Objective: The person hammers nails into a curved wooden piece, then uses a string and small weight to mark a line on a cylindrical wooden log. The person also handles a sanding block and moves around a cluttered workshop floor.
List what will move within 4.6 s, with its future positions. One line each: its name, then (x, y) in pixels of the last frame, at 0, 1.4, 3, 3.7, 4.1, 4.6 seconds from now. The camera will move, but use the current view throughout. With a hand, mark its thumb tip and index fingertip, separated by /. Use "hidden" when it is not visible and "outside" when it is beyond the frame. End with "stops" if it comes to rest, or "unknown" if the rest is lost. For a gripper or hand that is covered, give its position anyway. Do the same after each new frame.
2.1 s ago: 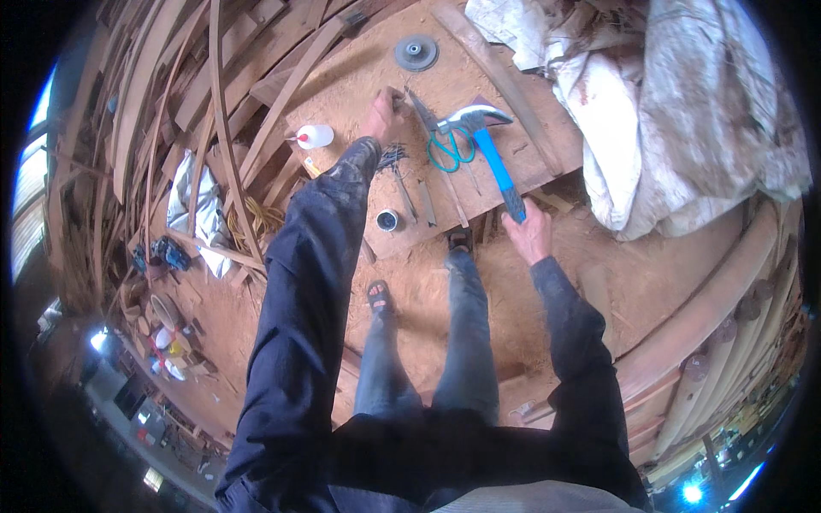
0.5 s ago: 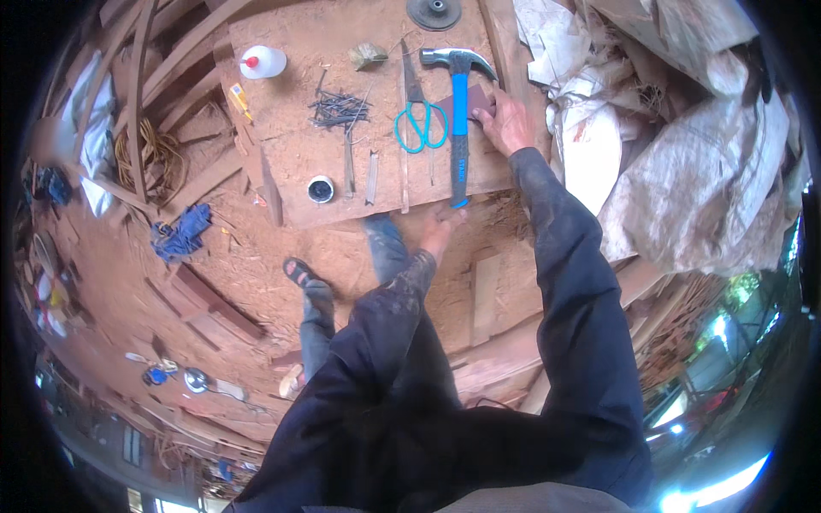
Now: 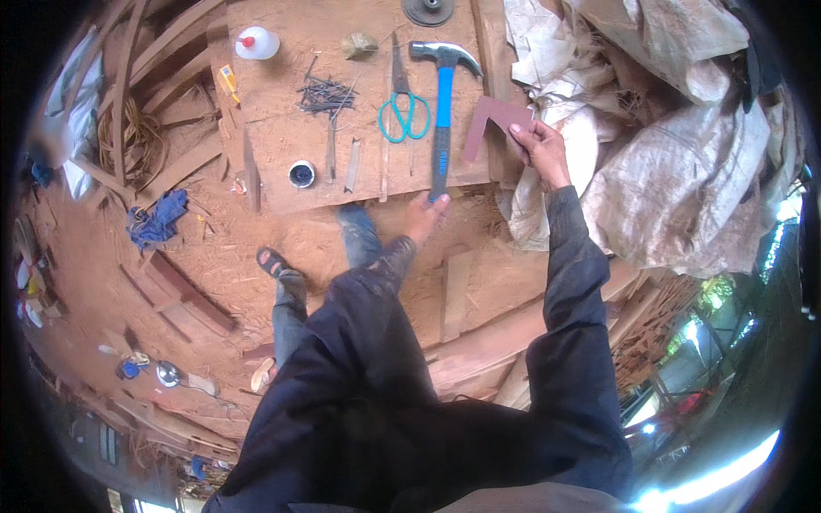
notched maroon sandpaper piece: (498, 119) (203, 446) (272, 486) (318, 471) (349, 483) (366, 480)
left hand: (447, 197)/(445, 202) (204, 451)/(202, 447) (276, 487)/(275, 483) (320, 473)/(320, 471) (354, 485)/(353, 484) (371, 482)/(371, 479)
right hand: (511, 127)/(511, 129) (194, 448)/(193, 444) (268, 489)/(267, 487) (315, 475)/(314, 472) (348, 483)/(346, 481) (366, 481)/(364, 479)

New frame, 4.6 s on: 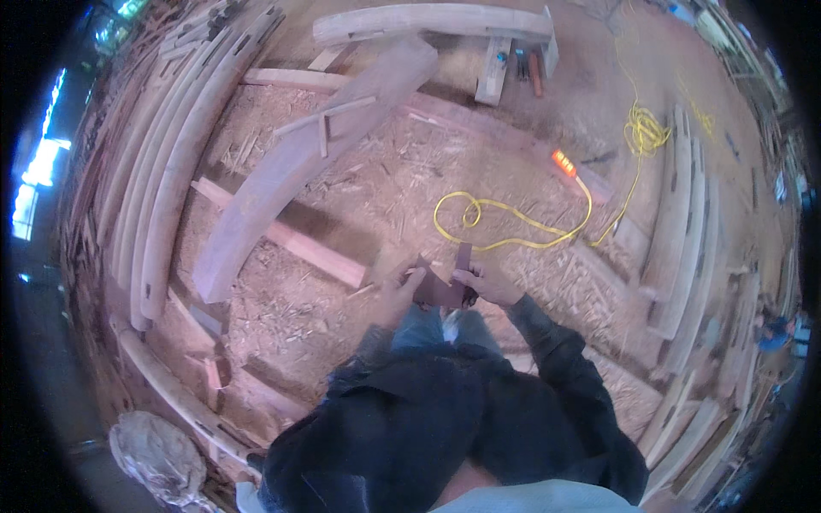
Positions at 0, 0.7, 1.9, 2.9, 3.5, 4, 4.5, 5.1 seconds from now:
notched maroon sandpaper piece: (444, 289) (432, 61) (382, 10) (373, 46) (371, 38) (368, 41) stops
left hand: (423, 270)/(426, 260) (424, 56)/(428, 57) (382, 6)/(383, 11) (369, 47)/(369, 53) (367, 39)/(368, 43) (365, 43)/(364, 47) (357, 39)/(353, 47) (366, 40)/(368, 42)
right hand: (455, 275)/(453, 284) (449, 56)/(447, 68) outside (400, 1)/(403, 3) (385, 6)/(390, 6) (379, 12)/(381, 14) (359, 32)/(358, 33) (362, 34)/(367, 36)

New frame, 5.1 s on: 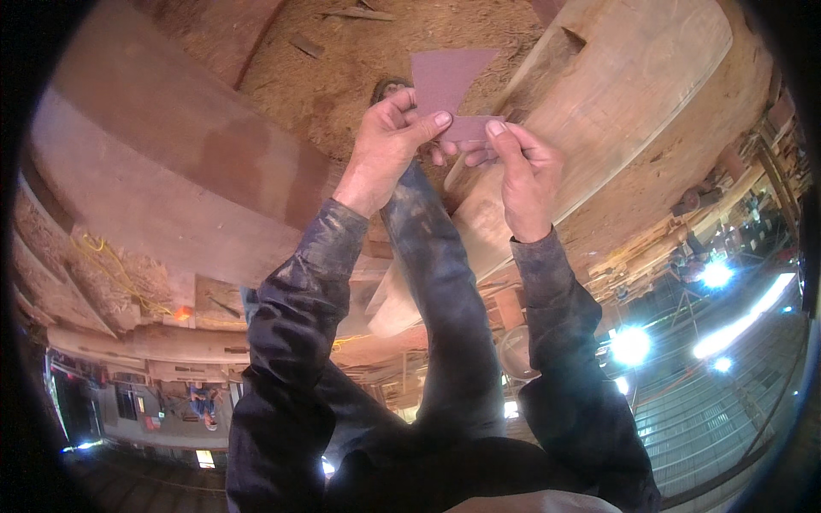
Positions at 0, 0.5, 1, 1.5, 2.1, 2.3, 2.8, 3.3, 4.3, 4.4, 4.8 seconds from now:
notched maroon sandpaper piece: (448, 92) (475, 68) (493, 76) (492, 81) (392, 202) (277, 368) (115, 476) hidden hidden hidden hidden
left hand: (449, 114)/(446, 102) (479, 82)/(476, 83) (501, 87)/(498, 91) (500, 92)/(492, 93) (408, 268)/(404, 226) (314, 394)/(306, 354) (130, 487)/(120, 472) unknown
right hand: (497, 122)/(475, 125) (525, 123)/(510, 134) (617, 155)/(601, 152) (616, 153)/(599, 153) (474, 245)/(451, 207) (340, 432)/(316, 393) (130, 504)/(124, 491) unknown

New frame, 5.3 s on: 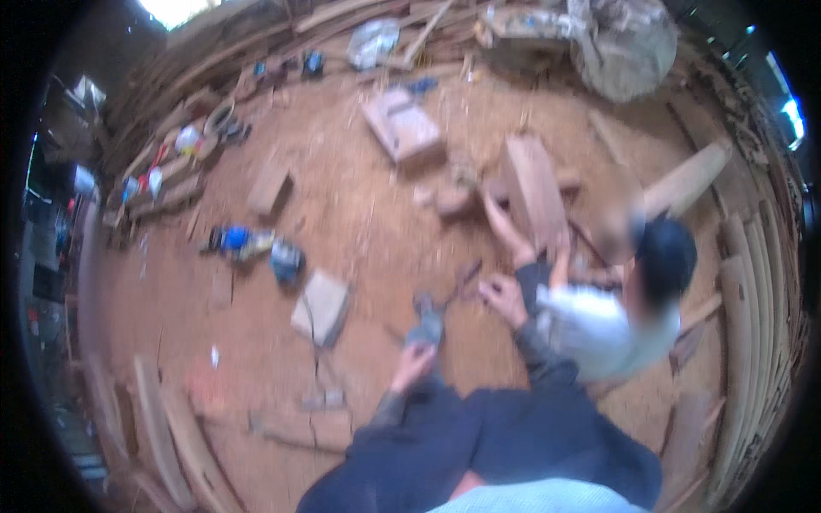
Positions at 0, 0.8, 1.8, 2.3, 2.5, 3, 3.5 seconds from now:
notched maroon sandpaper piece: (464, 285) (446, 103) (525, 16) hidden hidden hidden hidden
left hand: (436, 351)/(433, 345) (420, 105)/(428, 114) (526, 18)/(523, 21) (508, 102)/(509, 104) (516, 123)/(515, 126) (490, 166)/(492, 167) (502, 252)/(499, 250)
right hand: (485, 287)/(485, 290) (458, 107)/(457, 110) (511, 108)/(508, 113) (521, 95)/(516, 98) (499, 119)/(494, 121) (322, 248)/(329, 244) (364, 289)/(365, 288)

